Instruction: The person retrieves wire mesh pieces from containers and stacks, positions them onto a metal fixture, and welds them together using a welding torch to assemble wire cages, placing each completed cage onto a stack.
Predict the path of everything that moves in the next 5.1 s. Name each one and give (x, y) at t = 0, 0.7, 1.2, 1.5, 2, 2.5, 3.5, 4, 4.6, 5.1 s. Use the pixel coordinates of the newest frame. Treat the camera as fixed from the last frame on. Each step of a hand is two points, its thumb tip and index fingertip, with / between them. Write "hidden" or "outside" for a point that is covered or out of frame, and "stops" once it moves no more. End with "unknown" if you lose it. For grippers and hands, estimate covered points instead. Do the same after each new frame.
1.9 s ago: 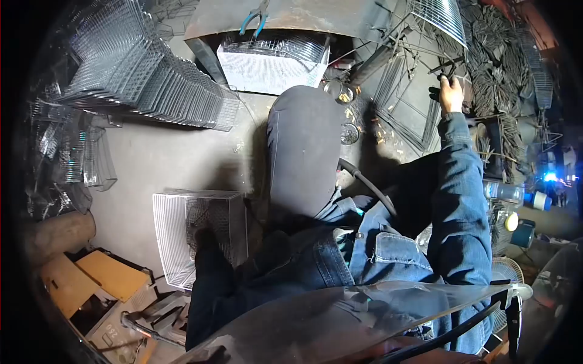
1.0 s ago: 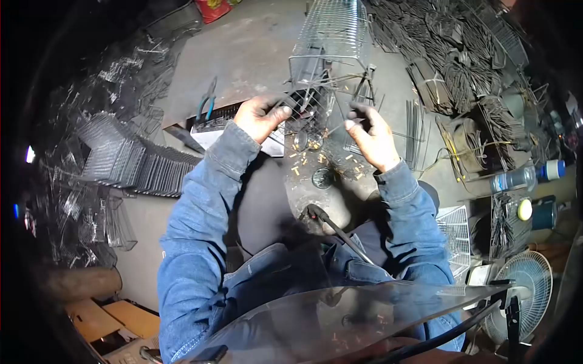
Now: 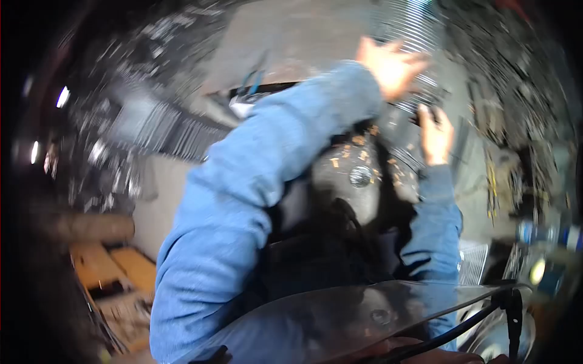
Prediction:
welding torch: hidden hidden hidden (348, 207) (502, 209) (477, 190) (480, 191) (473, 184) (473, 184) (498, 167)
bent wire mesh cage body: (404, 27) (411, 33) (412, 32) (414, 34) (415, 34) (415, 36) (417, 32) (412, 23) (411, 24) (403, 17)
small wire mesh end panel: (410, 91) (412, 90) (414, 89) (413, 91) (414, 92) (413, 91) (413, 91) (408, 90) (408, 91) (437, 90)
rotating metal rod fixture: (410, 96) (410, 96) (410, 96) (410, 96) (410, 96) (410, 96) (410, 96) (410, 96) (410, 96) (426, 85)
left hand: (413, 91)/(429, 63) (415, 90)/(430, 64) (414, 89)/(428, 64) (412, 88)/(430, 64) (407, 86)/(425, 63) (404, 83)/(426, 63) (407, 86)/(427, 58) (408, 85)/(421, 53) (408, 86)/(420, 50) (396, 79)/(457, 72)
right hand: (422, 107)/(422, 109) (428, 108)/(431, 103) (390, 146)/(397, 144) (337, 211)/(340, 206) (481, 229)/(484, 199) (459, 210)/(457, 190) (456, 211)/(459, 191) (449, 205)/(452, 184) (450, 207)/(453, 179) (484, 177)/(482, 162)

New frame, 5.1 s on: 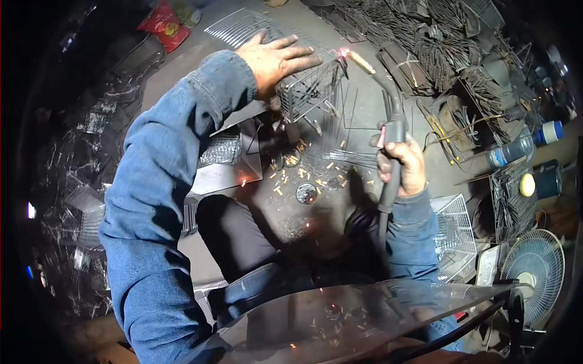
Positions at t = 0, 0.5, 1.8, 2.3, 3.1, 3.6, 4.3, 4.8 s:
welding torch: (395, 129) (384, 124) (388, 126) (359, 136) (357, 133) (361, 134) (309, 221) (309, 221)
bent wire mesh cage body: (255, 38) (250, 51) (248, 57) (256, 55) (258, 52) (256, 51) (261, 75) (269, 75)
small wire mesh end panel: (308, 89) (335, 66) (336, 66) (331, 62) (332, 58) (333, 58) (319, 40) (323, 41)
rotating metal rod fixture: (296, 91) (310, 79) (314, 85) stops
left hand: (267, 101)/(319, 60) (330, 64)/(341, 39) (331, 64)/(339, 33) (320, 62)/(325, 32) (315, 60)/(326, 33) (319, 61)/(324, 29) (255, 45)/(244, 39) (265, 48)/(252, 39)
right hand: (391, 145)/(386, 131) (374, 134)/(374, 124) (379, 135)/(374, 127) (363, 138)/(356, 134) (361, 137)/(354, 134) (360, 146)/(359, 142) (432, 237)/(437, 252) (432, 237)/(437, 250)

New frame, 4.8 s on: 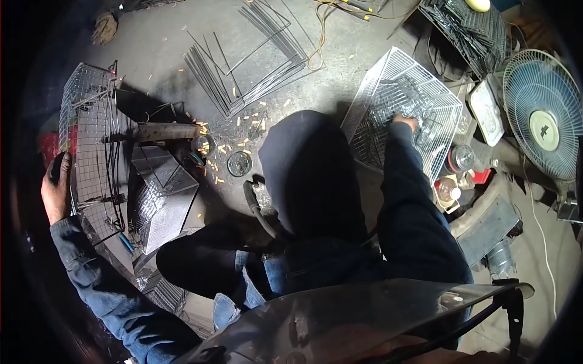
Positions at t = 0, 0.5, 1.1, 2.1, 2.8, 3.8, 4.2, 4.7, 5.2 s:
welding torch: (252, 200) (252, 200) (252, 200) (252, 200) (252, 200) (249, 203) (181, 199) (177, 218) (178, 216)
bent wire mesh cage body: (94, 150) (71, 185) (71, 185) (72, 189) (65, 189) (71, 175) (73, 174) (80, 177) (79, 176)
small wire mesh end panel: (91, 82) (68, 112) (68, 112) hidden hidden hidden hidden hidden hidden
small wire mesh end panel: (399, 114) (215, 175) (86, 242) (90, 193) (100, 196) (106, 210) stops
rotating metal rod fixture: (114, 141) (114, 141) (114, 141) (107, 175) (100, 176) (107, 201) stops
left hand: (65, 156)/(61, 155) (183, 243)/(157, 227) (81, 245)/(66, 231) (95, 234)/(67, 219) (92, 227)/(64, 216) (106, 206)/(73, 189) (106, 209)/(73, 191) (105, 213)/(72, 194) (106, 215)/(72, 195)
right hand: (397, 112)/(413, 121) (243, 149)/(237, 129) (96, 238)/(92, 235) (102, 150)/(105, 137) (113, 150)/(114, 139) (242, 207)/(250, 193) (170, 205)/(172, 188) (194, 231)/(193, 221) (196, 228)/(192, 217)

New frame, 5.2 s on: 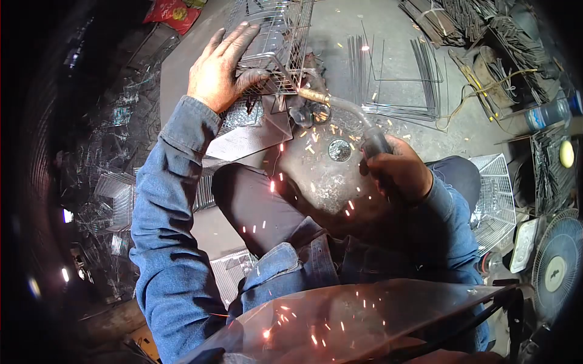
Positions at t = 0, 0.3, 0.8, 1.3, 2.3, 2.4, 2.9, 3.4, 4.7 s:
welding torch: (374, 142) (371, 145) (386, 130) (377, 132) (431, 62) (428, 55) (419, 45) (413, 47) (422, 68)
bent wire mesh cage body: (273, 25) (266, 26) (267, 15) (264, 9) outside outside outside (246, 3) (238, 6)
small wire mesh end panel: (271, 75) (267, 76) (271, 74) (274, 73) (337, 24) (343, 5) outside outside hidden
rotating metal rod fixture: (278, 68) (278, 68) (278, 68) (278, 68) (312, 39) (315, 36) (324, 37) (308, 34) (308, 34)
left hand: (264, 76)/(256, 26) (264, 75)/(256, 27) (271, 75)/(258, 27) (270, 74)/(256, 34) (293, 47)/outside (305, 30)/outside (333, 10)/outside outside outside
right hand: (371, 163)/(365, 153) (365, 168)/(362, 153) (379, 160)/(371, 141) (369, 163)/(365, 141) (424, 77)/(415, 69) (416, 76)/(410, 70) (401, 70)/(405, 64) (398, 72)/(401, 61) (405, 90)/(407, 84)

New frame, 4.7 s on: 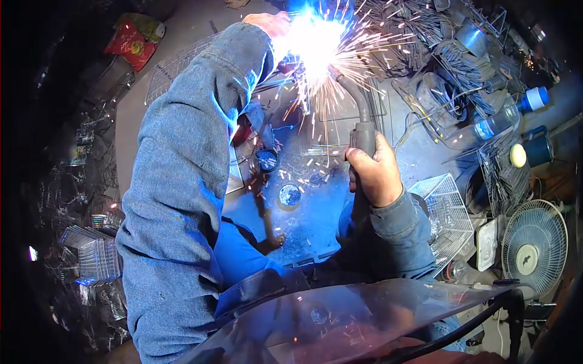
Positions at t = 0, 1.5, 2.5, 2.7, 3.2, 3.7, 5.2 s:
welding torch: (364, 134) (354, 154) (330, 211) (321, 220) (321, 228) (307, 240) (287, 240)
bent wire mesh cage body: (193, 62) (329, 112) hidden hidden hidden hidden hidden
bent wire mesh cage body: hidden hidden (78, 263) (78, 262) (76, 260) hidden (220, 61)
rotating metal rod fixture: (271, 84) (271, 84) (271, 84) (271, 84) (271, 84) (271, 84) (269, 65)
left hand: (283, 52)/(291, 29) (210, 103)/(212, 97) (95, 277)/(83, 264) (92, 288)/(88, 278) (87, 285)/(82, 277) unknown
right hand: (349, 149)/(350, 141) (343, 141)/(340, 137) (315, 241)/(315, 234) (305, 249)/(305, 244) (310, 256)/(310, 250) (296, 262)/(301, 243) (273, 72)/(286, 62)

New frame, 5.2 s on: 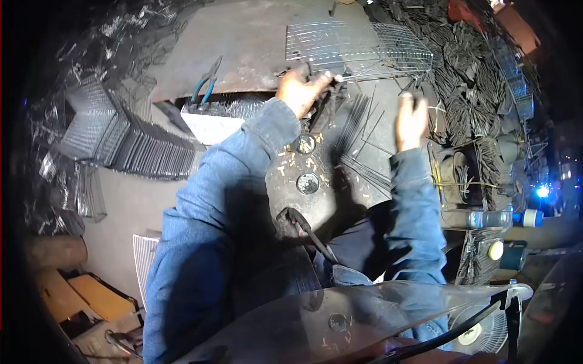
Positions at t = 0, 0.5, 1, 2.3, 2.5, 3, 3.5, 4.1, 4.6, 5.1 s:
welding torch: (296, 217) (296, 217) (296, 217) (296, 217) (296, 217) hidden hidden (293, 214) (415, 194) (420, 184)
small wire mesh end panel: hidden hidden (176, 256) (205, 183) (319, 156) (363, 105) (361, 105) (359, 107) (357, 102) (355, 101)
rotating metal rod fixture: (364, 73) (339, 79) (345, 84) (348, 97) (360, 103) stops
left hand: (330, 75)/(325, 72) (167, 259)/(161, 261) (166, 247)/(157, 243) (196, 171)/(197, 159) (317, 152)/(320, 135) (362, 109)/(379, 72) (357, 105)/(376, 76) (353, 102)/(375, 74) (351, 101)/(373, 73) (347, 99)/(370, 72)
right hand: (405, 92)/(410, 91) (358, 120)/(365, 114) (365, 118)/(383, 109) (348, 153)/(357, 136) (337, 162)/(337, 148) (374, 117)/(376, 118) (372, 118)/(380, 117) (293, 220)/(300, 217) (417, 236)/(408, 201) (411, 201)/(407, 187)

